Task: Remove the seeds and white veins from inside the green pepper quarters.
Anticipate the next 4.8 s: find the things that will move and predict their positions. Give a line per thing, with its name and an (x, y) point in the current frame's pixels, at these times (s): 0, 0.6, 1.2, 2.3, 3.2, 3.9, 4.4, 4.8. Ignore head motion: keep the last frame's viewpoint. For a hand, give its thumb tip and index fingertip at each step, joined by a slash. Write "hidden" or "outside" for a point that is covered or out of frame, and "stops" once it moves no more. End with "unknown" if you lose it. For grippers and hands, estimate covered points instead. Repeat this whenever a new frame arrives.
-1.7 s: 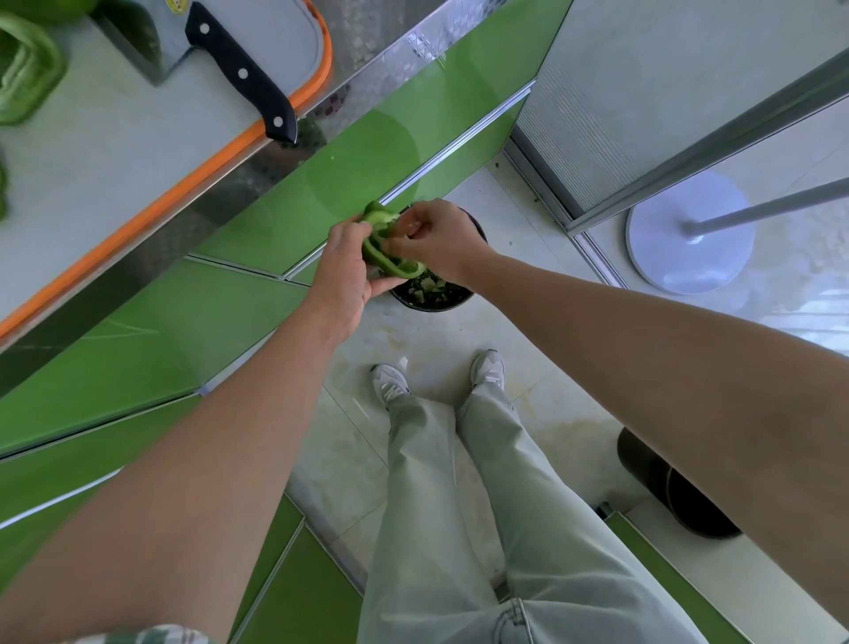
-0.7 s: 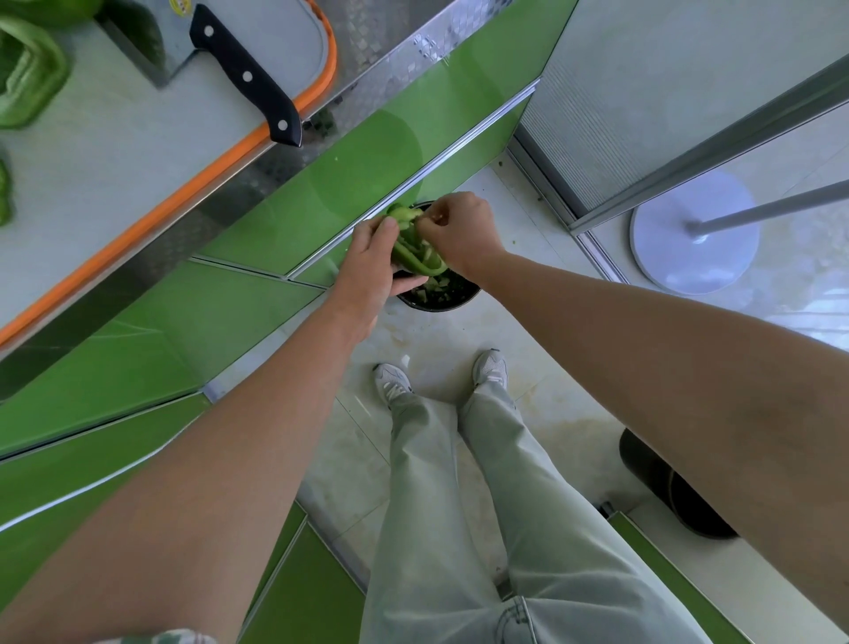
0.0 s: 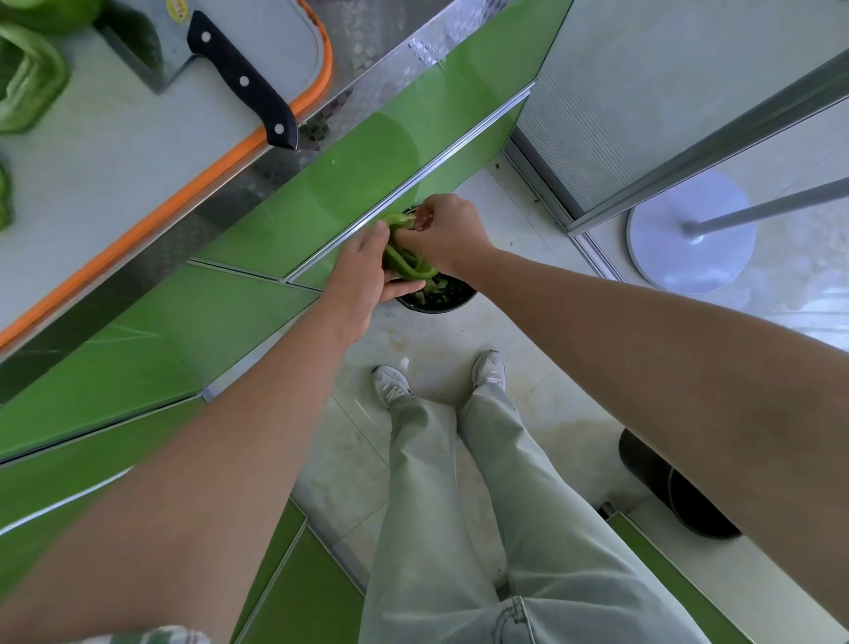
green pepper quarter: (406, 251) (408, 243) (402, 237) (389, 253) (383, 254) (384, 256) (384, 254) (394, 248)
left hand: (381, 228)/(404, 234) (388, 221)/(409, 215) (374, 220)/(401, 221) (366, 227)/(400, 238) (355, 231)/(386, 243) (363, 227)/(397, 241) (369, 230)/(401, 249) (379, 236)/(405, 252)
right hand: (398, 230)/(416, 234) (391, 212)/(401, 229) (427, 212)/(420, 227) (397, 244)/(400, 225) (456, 230)/(432, 232) (397, 251)/(404, 243) (391, 248)/(390, 228) (407, 244)/(405, 224)

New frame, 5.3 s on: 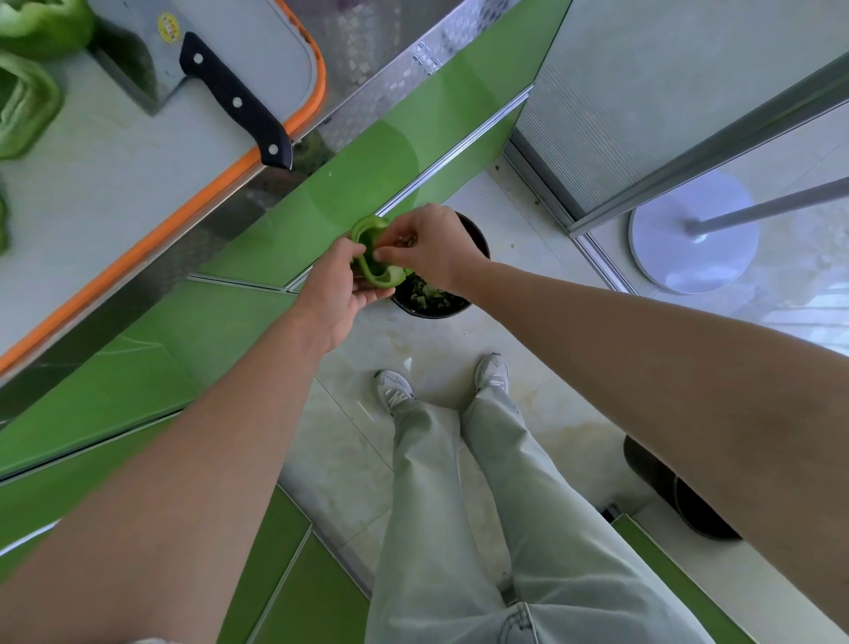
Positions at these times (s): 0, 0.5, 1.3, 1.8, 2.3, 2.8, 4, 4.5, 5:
green pepper quarter: (374, 252) (377, 249) (373, 247) (370, 237) (366, 233) (377, 243) (373, 238) (370, 246) (375, 263)
left hand: (366, 253)/(383, 247) (371, 253)/(392, 247) (366, 269)/(356, 241) (377, 266)/(352, 238) (390, 264)/(347, 233) (381, 239)/(370, 234) (371, 239)/(363, 232) (362, 237)/(356, 231) (359, 251)/(356, 248)
right hand: (375, 251)/(376, 249) (385, 246)/(373, 247) (412, 241)/(419, 247) (389, 258)/(401, 242) (385, 253)/(404, 255) (426, 247)/(409, 239) (386, 256)/(400, 248) (405, 246)/(412, 246) (404, 227)/(416, 239)

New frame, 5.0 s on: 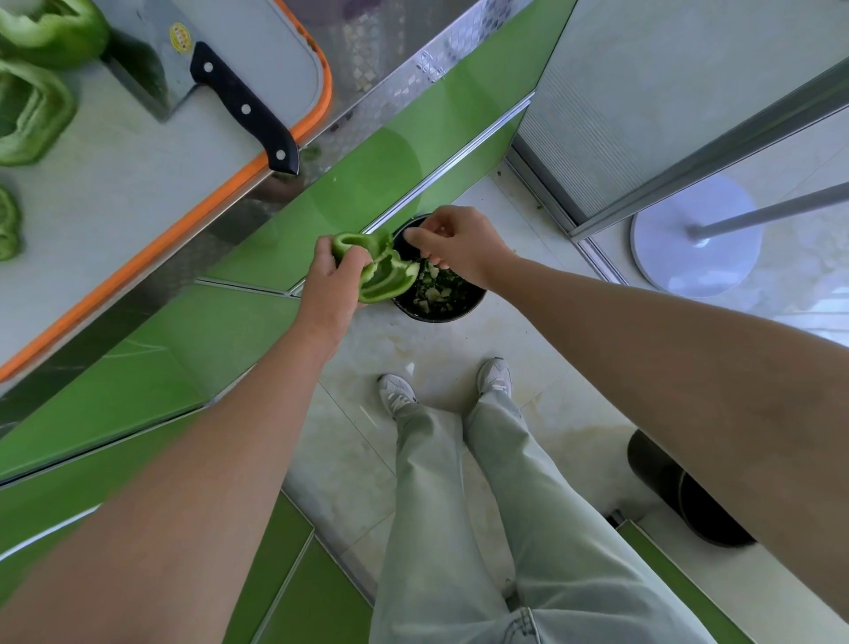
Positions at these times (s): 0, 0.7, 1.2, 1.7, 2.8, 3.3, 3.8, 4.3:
green pepper quarter: (379, 267) (397, 281) (401, 279) (394, 277) (387, 283) (377, 288) (376, 286) (382, 282)
left hand: (364, 254)/(361, 251) (399, 271)/(391, 265) (388, 256)/(393, 254) (382, 256)/(394, 250) (371, 263)/(382, 261) (353, 263)/(378, 276) (341, 245)/(385, 281) (348, 243)/(387, 275)
right hand: (408, 231)/(419, 243) (401, 258)/(419, 262) (426, 247)/(423, 271) (402, 280)/(412, 269) (422, 240)/(419, 258) (428, 244)/(415, 254) (416, 244)/(410, 257) (400, 254)/(404, 259)

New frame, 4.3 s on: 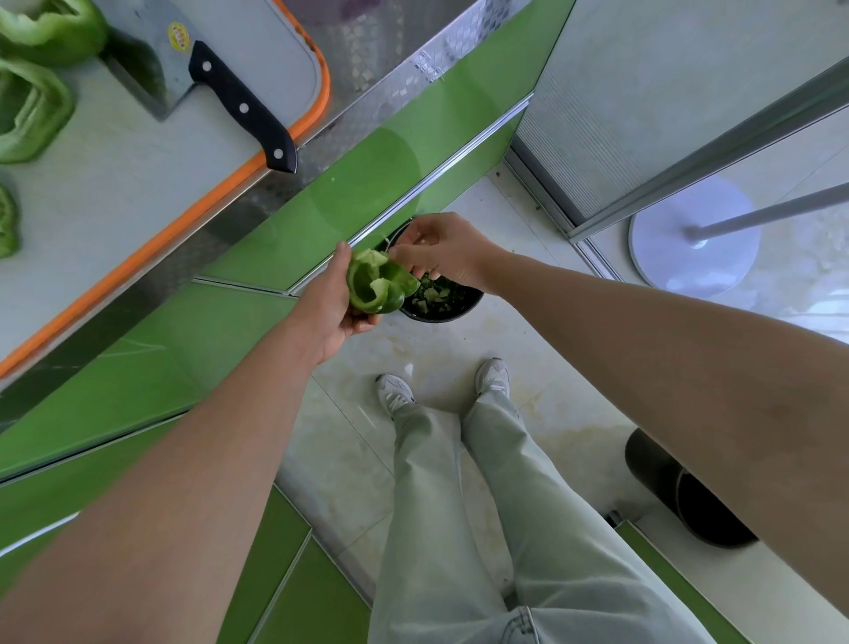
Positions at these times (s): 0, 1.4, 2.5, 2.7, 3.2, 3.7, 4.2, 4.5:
green pepper quarter: (379, 281) (353, 263) (215, 252) (276, 254) (349, 237) (373, 224) (311, 235) (41, 234)
left hand: (345, 242)/(384, 274) (322, 262)/(356, 261) (130, 242)/(182, 241) (211, 244)/(248, 241) (314, 214)/(315, 221) (358, 201)/(358, 214) (258, 206)/(282, 218) outside
right hand: (397, 254)/(402, 258) (436, 248)/(431, 254) (438, 212)/(404, 211) (443, 201)/(417, 203) (424, 190)/(433, 215) (465, 196)/(449, 174) (402, 164)/(409, 202) (227, 77)/(234, 90)

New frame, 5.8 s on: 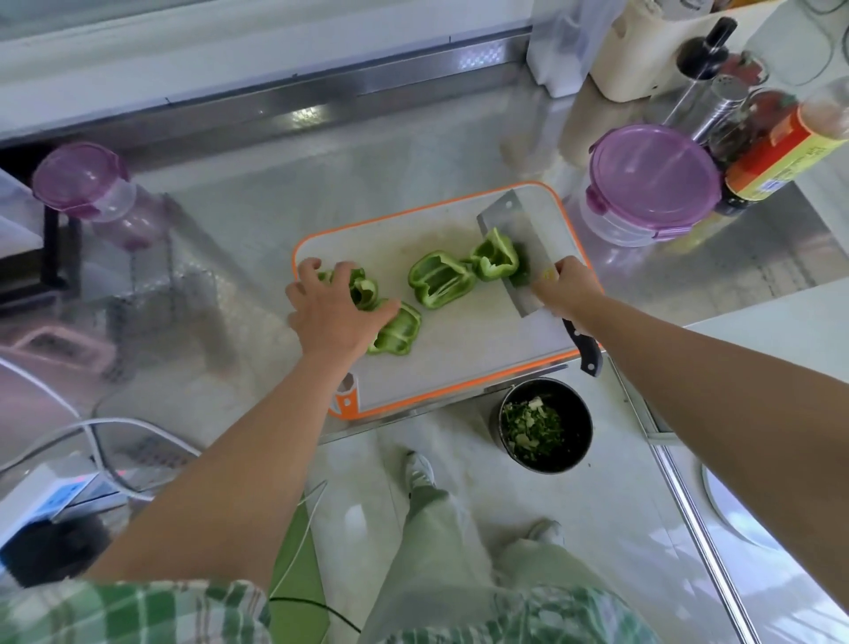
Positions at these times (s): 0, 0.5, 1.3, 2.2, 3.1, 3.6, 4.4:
green pepper quarter: (354, 285) (356, 278) (449, 243) (442, 261) (383, 319) (355, 317) (324, 259)
green pepper quarter: (397, 329) (391, 309) (471, 272) (478, 284) (425, 334) (395, 339) (359, 287)
green pepper quarter: (495, 256) (495, 256) hidden (538, 240) stops
cleaver with black handle: (532, 274) (565, 252) (539, 251) (596, 305) (523, 368) (488, 340) (456, 253)
left hand: (395, 300)/(356, 273) (379, 294)/(356, 266) (461, 258)/(457, 239) (462, 271)/(443, 254) (399, 327)/(380, 311) (369, 326)/(350, 305) (338, 269)/(324, 247)
right hand: (537, 286)/(548, 278) (568, 266)/(563, 262) (538, 259)/(546, 260) (601, 301)/(603, 322) (528, 358)/(538, 374) (494, 331)/(503, 346) (464, 260)/(463, 257)

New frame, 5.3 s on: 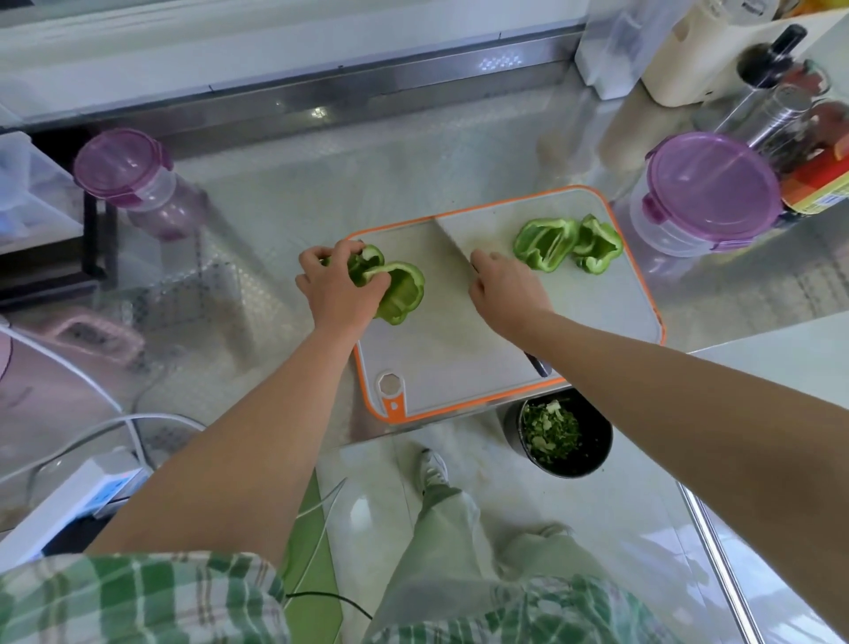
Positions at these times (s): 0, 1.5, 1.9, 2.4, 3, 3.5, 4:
green pepper quarter: (363, 262) (337, 256) (339, 261) (330, 258) (334, 245) (362, 225) (448, 224)
green pepper quarter: (399, 291) (374, 285) (374, 288) (365, 285) (368, 268) (399, 241) (479, 255)
cleaver with black handle: (478, 272) (490, 274) (475, 287) (463, 291) (487, 281) (500, 284) (536, 260)
left hand: (378, 274)/(365, 250) (353, 269)/(343, 247) (352, 273)/(340, 249) (344, 270)/(332, 248) (348, 257)/(335, 236) (373, 232)/(361, 217) (466, 242)/(447, 212)
right hand: (481, 277)/(481, 272) (499, 268)/(505, 264) (483, 276)/(489, 269) (472, 279)/(477, 273) (496, 270)/(501, 265) (510, 278)/(514, 278) (553, 254)/(555, 262)

